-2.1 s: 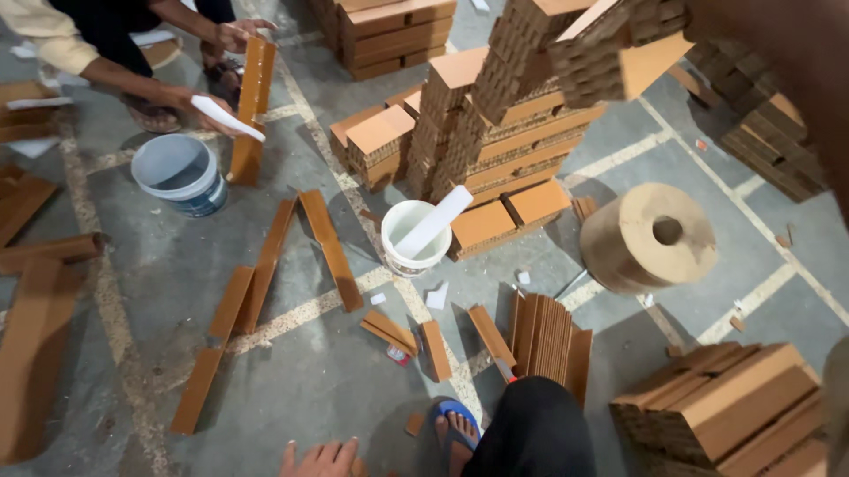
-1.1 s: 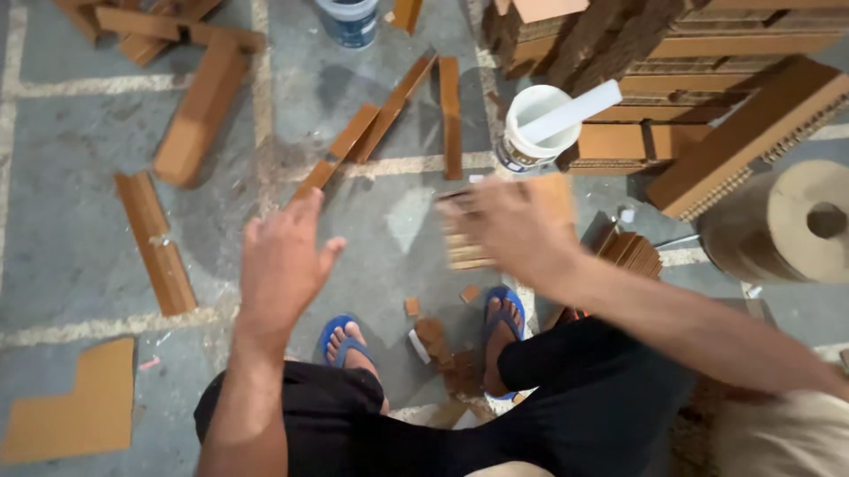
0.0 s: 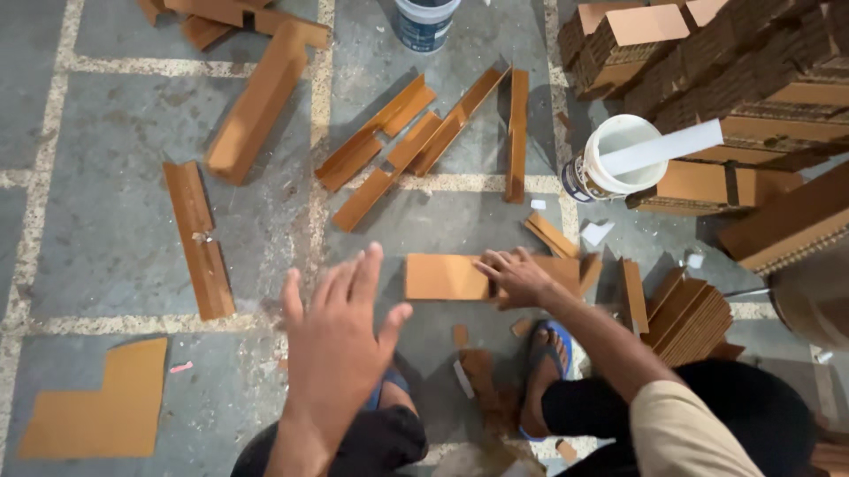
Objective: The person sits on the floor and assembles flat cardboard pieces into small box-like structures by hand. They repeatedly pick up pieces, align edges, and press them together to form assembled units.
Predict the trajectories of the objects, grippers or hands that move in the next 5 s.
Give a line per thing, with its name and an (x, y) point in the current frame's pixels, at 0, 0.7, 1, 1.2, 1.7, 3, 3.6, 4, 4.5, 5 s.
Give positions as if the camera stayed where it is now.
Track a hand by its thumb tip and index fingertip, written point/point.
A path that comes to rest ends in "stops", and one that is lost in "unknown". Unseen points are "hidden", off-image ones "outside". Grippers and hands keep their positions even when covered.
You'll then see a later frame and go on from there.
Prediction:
honeycomb cardboard block: (447, 277) (471, 271) stops
notched cardboard angle strip: (517, 135) (533, 136) (516, 152) (505, 183) (487, 219) (544, 278) (528, 308) (508, 310) (510, 312) (473, 276)
left hand: (406, 309)/(370, 247) (415, 350)/(417, 324) (438, 380)/(428, 320) (445, 350)/(433, 303) (514, 300)/(508, 264) (523, 331)/(514, 303) (538, 315)/(531, 264) (522, 284)/(511, 266) (522, 289)/(506, 263) (476, 265)/(454, 238)
right hand: (491, 302)/(474, 260) (515, 177)/(525, 177) (502, 183)/(519, 198) (502, 209)/(500, 219) (511, 325)/(502, 280) (552, 293)/(566, 228) (509, 335)/(508, 271) (495, 312)/(492, 294) (496, 314)/(494, 301) (495, 334)/(492, 297)

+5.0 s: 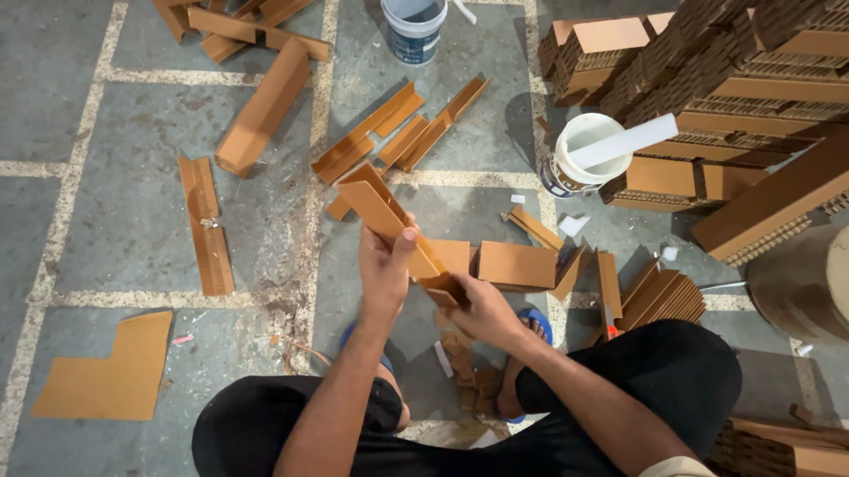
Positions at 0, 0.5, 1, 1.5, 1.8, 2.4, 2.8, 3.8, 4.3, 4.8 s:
honeycomb cardboard block: (448, 257) (448, 257) (448, 257) (448, 257) (448, 257) (448, 257) (436, 264) (397, 283) stops
honeycomb cardboard block: (516, 264) (516, 264) (516, 264) (516, 264) (516, 264) (516, 264) (516, 264) (484, 288) (486, 274) (486, 274)
notched cardboard angle strip: (409, 242) (448, 230) (408, 216) (397, 206) (411, 209) (497, 205) (521, 192) (440, 269) (439, 272) (445, 275)
left hand: (411, 233)/(397, 212) (461, 277)/(463, 258) (450, 262)/(431, 234) (439, 255)/(424, 233) (445, 262)/(433, 233) (492, 273)/(500, 237) (446, 275)/(453, 239) (417, 317)/(426, 257) (415, 313)/(431, 263) (417, 305)/(427, 264)
right hand: (443, 309)/(442, 275) (457, 294)/(455, 276) (454, 301)/(454, 290) (449, 313)/(450, 277) (450, 312)/(450, 277) (521, 270)/(496, 246) (542, 249)/(560, 222) (468, 289)/(465, 261) (463, 314)/(458, 264) (472, 300)/(457, 269)

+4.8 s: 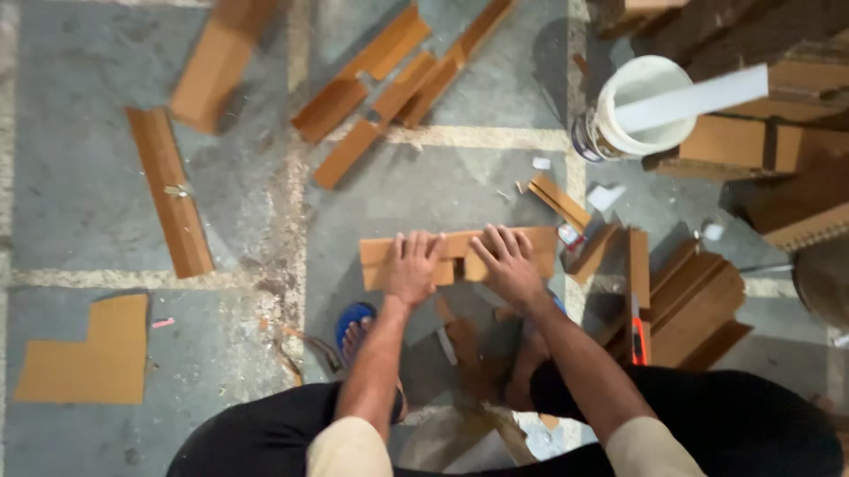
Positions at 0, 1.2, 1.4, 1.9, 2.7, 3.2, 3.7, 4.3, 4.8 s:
notched cardboard angle strip: (458, 245) (453, 238) (451, 241) (451, 243) (456, 262) (456, 260) (456, 266) (456, 259) (455, 252)
left hand: (426, 277)/(438, 233) (365, 234)/(343, 221) (441, 265)/(424, 217) (440, 280)/(447, 237) (445, 286)/(454, 255) (441, 298)/(459, 259) (443, 302)/(459, 263) (464, 271)/(448, 245) (464, 224)/(446, 225)
right hand: (487, 272)/(473, 239) (541, 223)/(569, 206) (474, 270)/(487, 219) (484, 261)/(477, 230) (453, 242)/(459, 215) (470, 236)/(482, 218) (518, 240)/(530, 219) (482, 284)/(470, 248) (485, 275)/(471, 252)

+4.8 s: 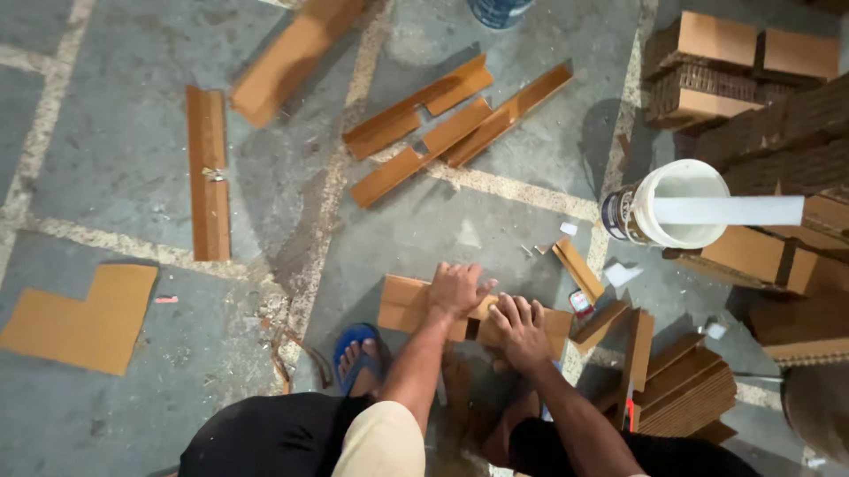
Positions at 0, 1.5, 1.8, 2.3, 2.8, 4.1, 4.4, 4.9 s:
honeycomb cardboard block: (421, 313) (430, 325) (435, 319) (422, 289) (434, 315) (435, 318) (434, 318) (429, 311)
honeycomb cardboard block: (524, 331) (532, 348) (522, 335) (532, 306) (521, 332) (515, 337) (518, 335) (529, 332)
notched cardboard angle strip: (478, 303) (483, 305) (478, 298) (475, 275) (477, 295) (476, 300) (480, 297) (482, 295)
left hand: (496, 280)/(476, 275) (384, 288)/(384, 289) (440, 283)/(431, 262) (475, 288)/(463, 279) (421, 277)/(410, 268) (446, 293)/(429, 274) (426, 283)/(414, 274) (376, 270)/(380, 284)
right hand: (501, 332)/(493, 306) (567, 319)/(566, 318) (518, 309)/(537, 290) (483, 287)/(489, 280) (540, 303)/(558, 288) (515, 307)/(534, 290) (534, 310)/(549, 297) (594, 301)/(588, 294)

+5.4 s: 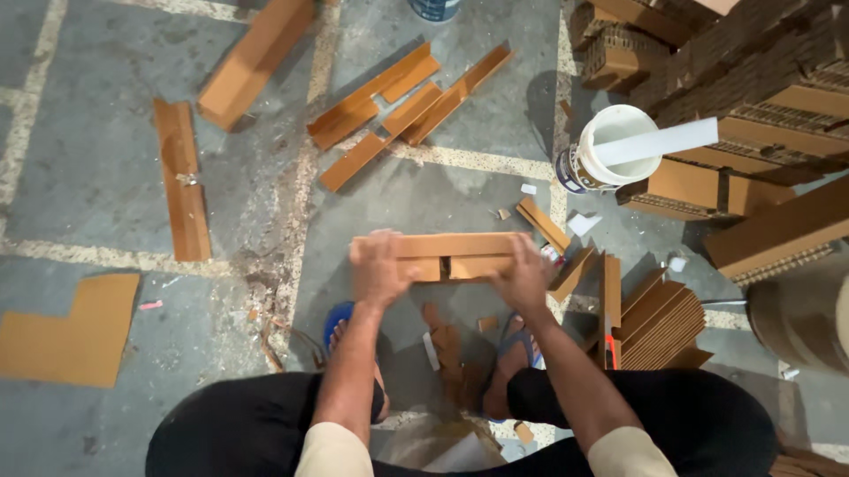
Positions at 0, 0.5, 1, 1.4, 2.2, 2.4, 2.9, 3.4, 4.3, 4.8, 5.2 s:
notched cardboard angle strip: (444, 245) (441, 246) (436, 260) (452, 256) stops
notched cardboard angle strip: (381, 136) (381, 136) (381, 136) (381, 136) (413, 157) (447, 169) (458, 199) (447, 195) (420, 170) (416, 229) (481, 258)
left hand: (418, 271)/(396, 233) (426, 284)/(437, 239) (426, 262)/(403, 233) (426, 266)/(410, 243) (421, 253)/(411, 236) (417, 203)/(442, 200) (487, 278)/(492, 247) (490, 263)/(486, 249) (481, 252)/(476, 218) (418, 242)/(409, 177) (499, 276)/(496, 236)
right hand: (489, 275)/(515, 236) (462, 281)/(465, 235) (452, 252)/(460, 231) (373, 164)/(371, 170) (423, 199)/(411, 193) (476, 228)/(459, 224) (507, 277)/(484, 261) (478, 302)/(479, 271) (471, 297)/(471, 274) (479, 331)/(469, 277) (482, 295)/(482, 253)

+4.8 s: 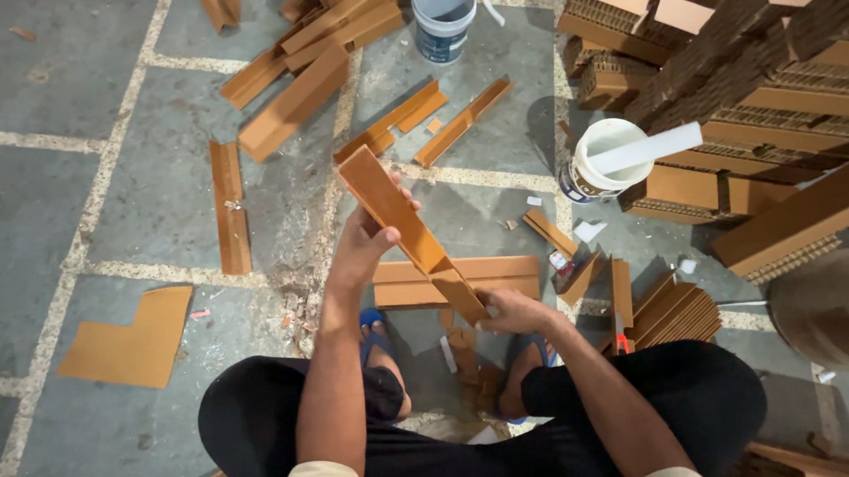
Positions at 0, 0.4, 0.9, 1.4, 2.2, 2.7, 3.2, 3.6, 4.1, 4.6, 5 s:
notched cardboard angle strip: (414, 236) (476, 261) (469, 263) (506, 253) (472, 246) (450, 291) (447, 292) (450, 278) (450, 288) (456, 288) (457, 286)
left hand: (401, 230)/(397, 180) (484, 268)/(480, 233) (470, 248)/(472, 236) (492, 304)/(487, 251) (434, 287)/(426, 266) (426, 308)/(426, 284) (410, 302)/(421, 260) (417, 307)/(426, 261) (417, 309)/(425, 263) (384, 289)/(375, 290) (385, 293)/(373, 293)
right hand: (476, 331)/(466, 281) (472, 290)/(472, 253) (478, 279)/(481, 270) (515, 254)/(510, 243) (601, 233)/(640, 220) (490, 315)/(486, 284) (482, 308)/(476, 268) (468, 302)/(464, 254) (466, 314)/(459, 264) (523, 291)/(538, 281) (525, 289)/(540, 277)

